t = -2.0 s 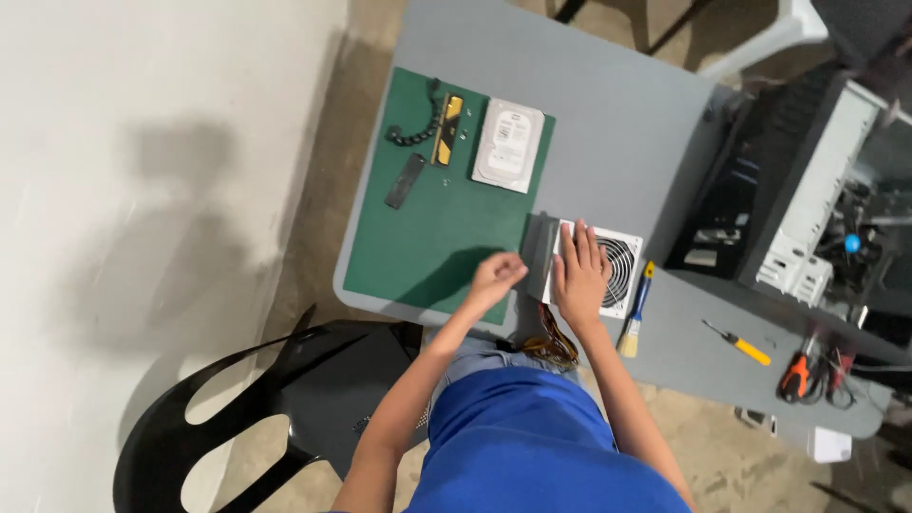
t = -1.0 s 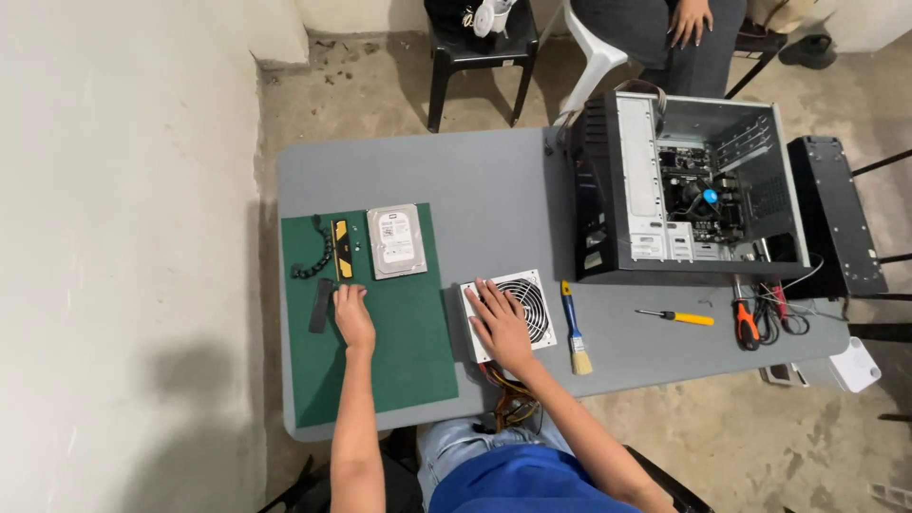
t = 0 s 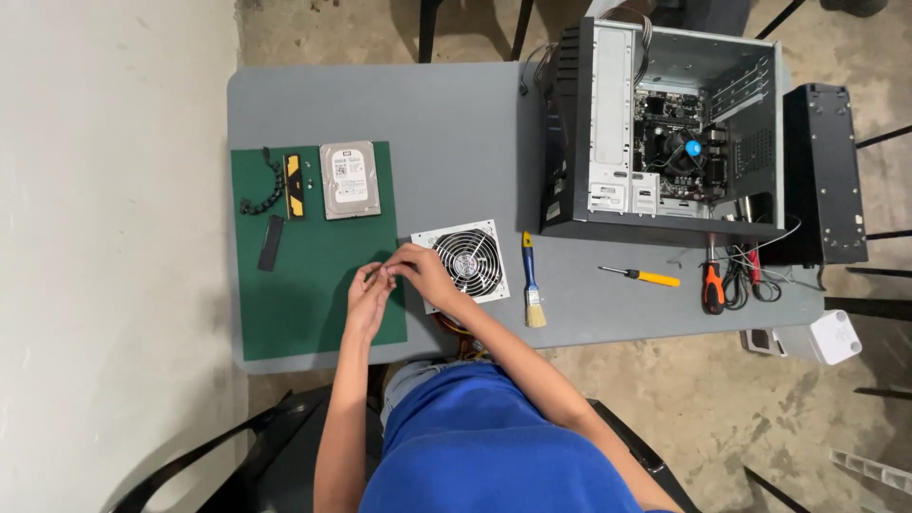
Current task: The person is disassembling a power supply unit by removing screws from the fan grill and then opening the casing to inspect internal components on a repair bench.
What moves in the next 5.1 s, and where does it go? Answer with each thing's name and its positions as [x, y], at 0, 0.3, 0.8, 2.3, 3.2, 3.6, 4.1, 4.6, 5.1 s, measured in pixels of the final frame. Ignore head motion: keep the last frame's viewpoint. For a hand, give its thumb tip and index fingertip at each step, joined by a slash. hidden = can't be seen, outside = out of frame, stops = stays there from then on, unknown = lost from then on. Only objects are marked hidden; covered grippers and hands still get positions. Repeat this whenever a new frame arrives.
left hand: [384, 269]/[380, 264] [384, 275]/[372, 268] [493, 267]/[482, 258] [492, 266]/[481, 258] [492, 269]/[480, 265] [489, 269]/[477, 264] [474, 252]/[465, 252] [493, 255]/[481, 250] [477, 258]/[457, 247]
right hand: [387, 268]/[383, 268] [389, 270]/[386, 269] [496, 217]/[500, 214] [495, 223]/[490, 215] [492, 228]/[490, 225] [487, 223]/[495, 224] [489, 225]/[491, 228] [497, 258]/[499, 256] [510, 270]/[509, 271]

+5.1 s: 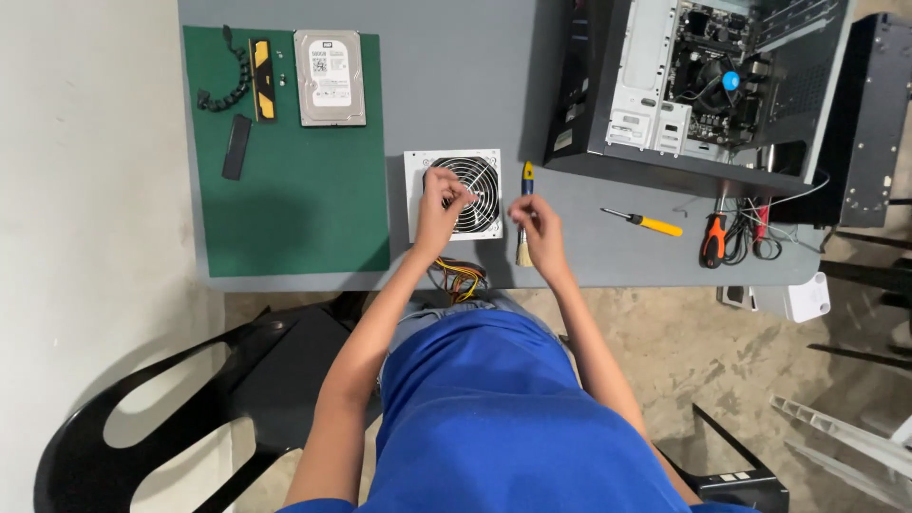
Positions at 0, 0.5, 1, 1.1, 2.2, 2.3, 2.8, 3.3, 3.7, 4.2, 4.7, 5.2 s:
left hand: [477, 192]/[456, 179] [483, 201]/[466, 191] [484, 203]/[467, 191] [484, 203]/[466, 191] [485, 204]/[467, 193] [483, 205]/[466, 194] [482, 202]/[464, 193] [477, 184]/[450, 177] [435, 184]/[435, 188] [433, 173]/[414, 158] [437, 172]/[411, 141] [423, 172]/[404, 153]
right hand: [513, 210]/[512, 211] [499, 233]/[498, 239] [498, 229]/[500, 236] [498, 228]/[501, 232] [494, 239]/[499, 236] [494, 243]/[496, 232] [494, 242]/[506, 223] [503, 191]/[519, 174] [444, 188]/[443, 188] [414, 144]/[420, 150] [418, 146]/[422, 146] [426, 148]/[431, 125]

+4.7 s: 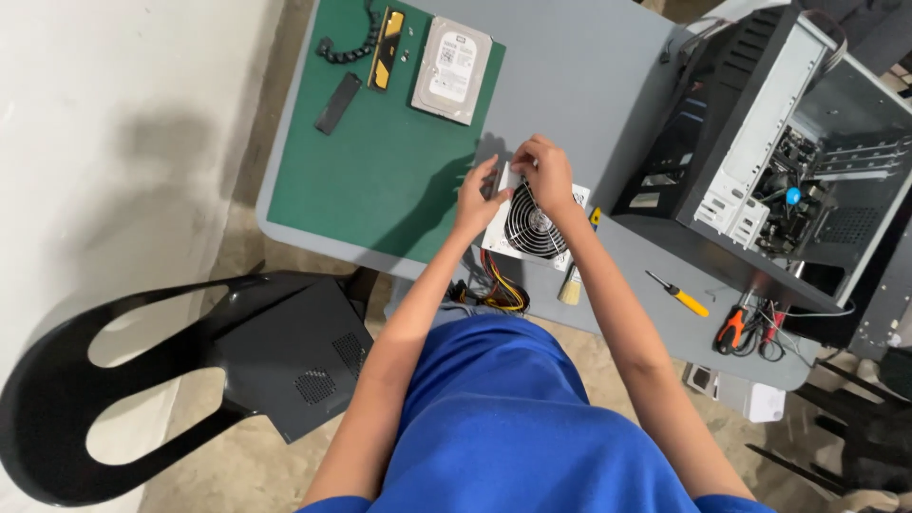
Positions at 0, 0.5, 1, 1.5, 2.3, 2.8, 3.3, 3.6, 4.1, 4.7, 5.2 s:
yellow-handled screwdriver: [683, 296] [683, 296] [683, 296] [673, 294] [568, 192] [553, 187] [529, 166] [539, 162] [533, 163] hidden hidden
left hand: [512, 189]/[497, 153] [506, 187]/[493, 163] [503, 190]/[506, 163] [501, 190]/[497, 165] [503, 190]/[502, 166] [502, 189]/[502, 166] [503, 184]/[503, 162] [505, 185]/[503, 162] [504, 186]/[501, 163] [506, 173]/[513, 178] [517, 172]/[515, 169]
right hand: [512, 162]/[517, 163] [504, 163]/[517, 145] [617, 244]/[618, 240] [663, 309]/[677, 293] [568, 207]/[572, 192] [560, 198]/[556, 187] [559, 176]/[552, 180] [545, 163]/[562, 176] [531, 169]/[548, 178] [522, 185]/[521, 162] [526, 157]/[530, 167]

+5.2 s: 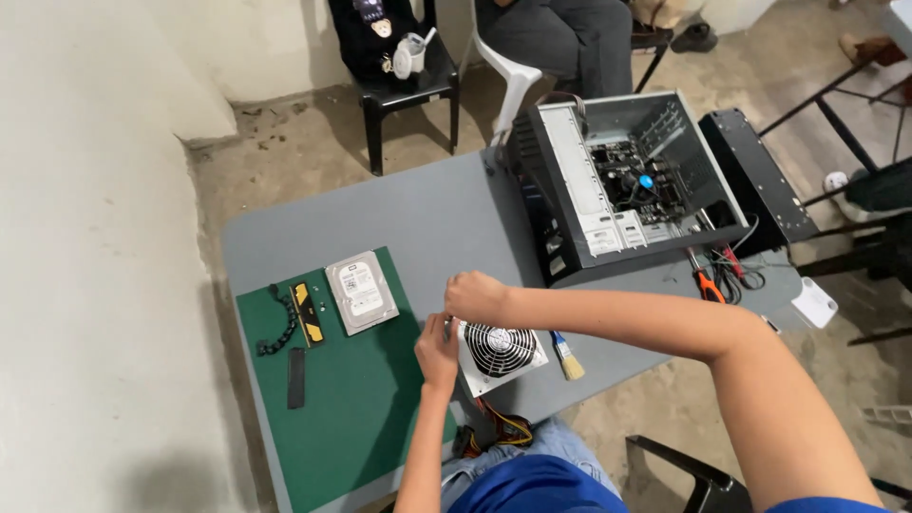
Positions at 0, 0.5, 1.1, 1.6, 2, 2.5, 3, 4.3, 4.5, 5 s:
yellow-handled screwdriver: hidden hidden [456, 300] [543, 286] [546, 285] [543, 286] [539, 287] [529, 288] [528, 286] [543, 282]
left hand: [456, 319]/[453, 318] [449, 326]/[452, 320] [431, 324]/[432, 307] [459, 322]/[452, 320] [450, 318]/[450, 317] [449, 317]/[449, 318] [448, 318]/[449, 318] [542, 296]/[537, 288] [536, 292]/[540, 284] [501, 291]/[505, 291]
right hand: [454, 304]/[462, 308] [454, 314]/[461, 319] [448, 309]/[449, 292] [537, 277]/[546, 280] [542, 275]/[550, 278] [538, 277]/[546, 278] [533, 281]/[541, 282] [545, 284]/[539, 274] [541, 288]/[536, 279] [550, 244]/[571, 259]

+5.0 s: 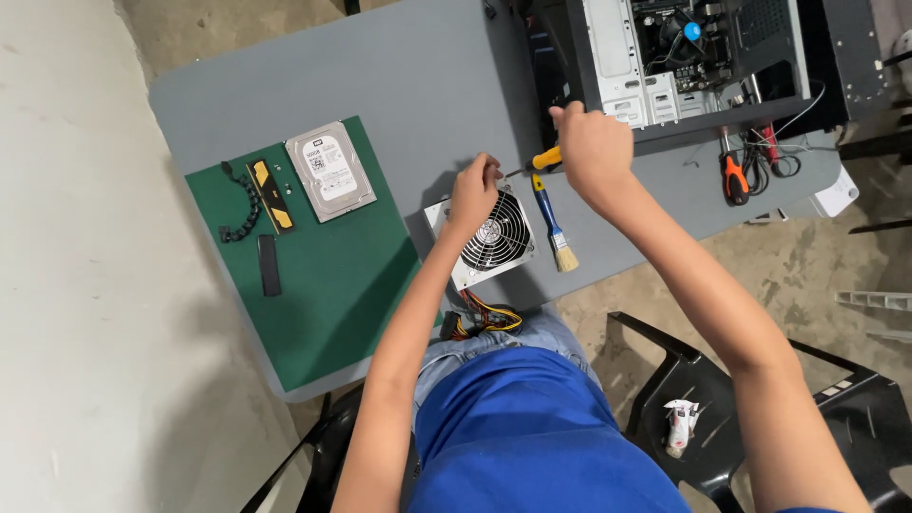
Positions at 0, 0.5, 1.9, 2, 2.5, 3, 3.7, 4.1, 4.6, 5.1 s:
yellow-handled screwdriver: [543, 160] [583, 239] [568, 245] [565, 248] [562, 252] hidden hidden [553, 245] [606, 229] [521, 266]
left hand: [493, 168]/[498, 169] [505, 180]/[506, 175] [519, 223]/[514, 188] [518, 222]/[514, 187] [523, 224]/[514, 192] [559, 257]/[556, 253] [546, 263]/[533, 263] [529, 256]/[532, 229] [528, 261]/[527, 257] [444, 273]/[425, 256]
right hand: [556, 110]/[580, 130] [587, 222]/[591, 219] [577, 241]/[570, 244] [574, 247]/[567, 252] [565, 245]/[580, 251] [565, 254]/[566, 251] [542, 251]/[551, 254] [555, 256]/[583, 247] [615, 227]/[656, 267] [544, 275]/[527, 267]

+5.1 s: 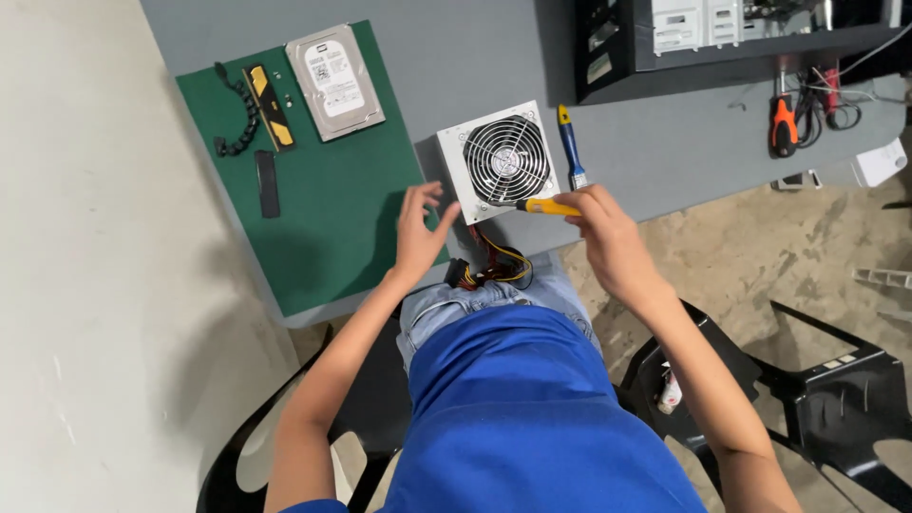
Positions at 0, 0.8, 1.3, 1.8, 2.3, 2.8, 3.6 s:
yellow-handled screwdriver: [542, 207] [623, 203] [588, 189] [563, 165] [568, 125] [567, 162] [567, 162]
open black computer case: [727, 31] [727, 31] [727, 31] [727, 31] [727, 31] [727, 31] outside
left hand: [458, 207]/[439, 188] [474, 216]/[458, 196] [463, 219]/[449, 203] [457, 229]/[445, 203] [451, 213]/[444, 213] [453, 210]/[467, 236] [488, 233]/[449, 191]
right hand: [570, 212]/[552, 201] [642, 221]/[639, 217] [595, 207]/[603, 201] [584, 190]/[582, 186] [576, 163]/[575, 135] [610, 118]/[611, 77] [663, 73]/[685, 16]

